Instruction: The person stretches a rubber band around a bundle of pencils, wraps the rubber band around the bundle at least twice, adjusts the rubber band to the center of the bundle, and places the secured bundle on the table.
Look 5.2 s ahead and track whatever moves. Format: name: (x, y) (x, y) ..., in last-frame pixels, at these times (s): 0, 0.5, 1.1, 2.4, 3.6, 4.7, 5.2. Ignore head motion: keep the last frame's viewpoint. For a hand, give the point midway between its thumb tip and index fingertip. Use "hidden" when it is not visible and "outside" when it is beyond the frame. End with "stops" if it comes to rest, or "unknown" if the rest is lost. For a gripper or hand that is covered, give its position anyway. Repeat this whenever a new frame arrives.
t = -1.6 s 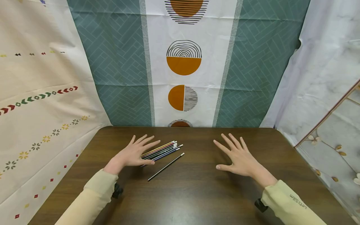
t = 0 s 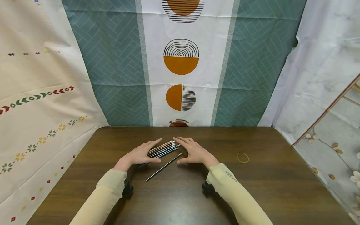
left hand: (159, 150) (160, 154) (159, 155) (157, 153) (157, 155) (147, 152) (149, 154)

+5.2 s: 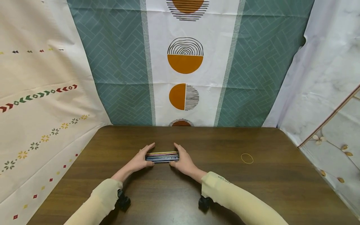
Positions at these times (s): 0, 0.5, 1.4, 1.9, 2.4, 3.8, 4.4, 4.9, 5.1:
left hand: (152, 154) (153, 156) (152, 157) (153, 158) (153, 160) (154, 164) stops
right hand: (171, 153) (172, 154) (173, 156) (173, 158) (174, 159) stops

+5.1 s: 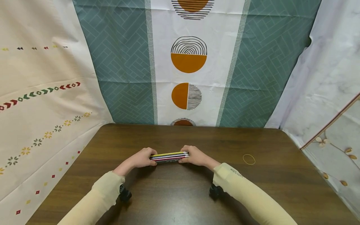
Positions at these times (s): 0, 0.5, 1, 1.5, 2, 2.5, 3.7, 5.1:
bundle of colored pencils: (169, 157) (170, 156) (170, 159) (173, 160) (180, 154) (186, 154) stops
left hand: (155, 163) (161, 165) (163, 167) (173, 169) (183, 158) (190, 160) stops
right hand: (177, 160) (175, 158) (174, 155) (179, 155) (186, 143) (190, 135) (191, 139) (202, 148)

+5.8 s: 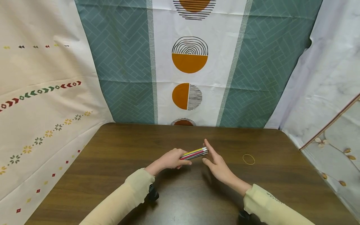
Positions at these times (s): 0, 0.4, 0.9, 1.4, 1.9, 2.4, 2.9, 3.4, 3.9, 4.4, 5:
right hand: (202, 149) (203, 149) (203, 153) (203, 157) (203, 158) (202, 159) (205, 159) (210, 154) (234, 150) (246, 161) (245, 164)

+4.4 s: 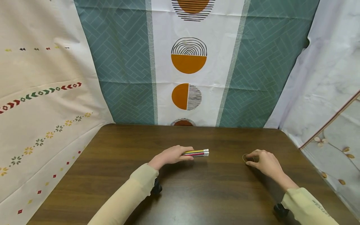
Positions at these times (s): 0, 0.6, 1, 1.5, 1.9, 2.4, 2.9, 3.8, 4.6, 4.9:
bundle of colored pencils: (189, 154) (189, 153) (189, 154) (191, 155) (192, 155) (192, 156) (196, 158) (194, 145) stops
yellow rubber band: (247, 159) (246, 158) (240, 156) (238, 157) (236, 158) (217, 157) (204, 156) (200, 151) (201, 152) (206, 144)
left hand: (192, 159) (192, 158) (191, 159) (193, 159) (195, 160) (195, 161) (199, 163) (198, 147) (198, 150) (199, 145)
right hand: (246, 160) (245, 163) (241, 159) (244, 159) (235, 161) (214, 158) (200, 157) (198, 162) (194, 158) (202, 143)

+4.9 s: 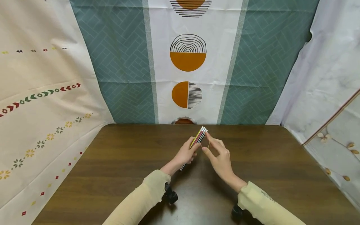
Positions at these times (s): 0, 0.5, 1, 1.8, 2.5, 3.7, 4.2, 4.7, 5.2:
bundle of colored pencils: (193, 146) (191, 147) (195, 153) (200, 164) (191, 146) (195, 155) (195, 158) stops
yellow rubber band: (206, 144) (207, 141) (205, 143) (205, 156) (202, 140) (206, 152) (206, 157) stops
left hand: (200, 143) (198, 147) (197, 155) (202, 168) (196, 146) (199, 159) (198, 163) stops
right hand: (203, 142) (203, 137) (198, 141) (198, 141) (205, 136) (204, 147) (206, 154) (206, 157) (203, 158)

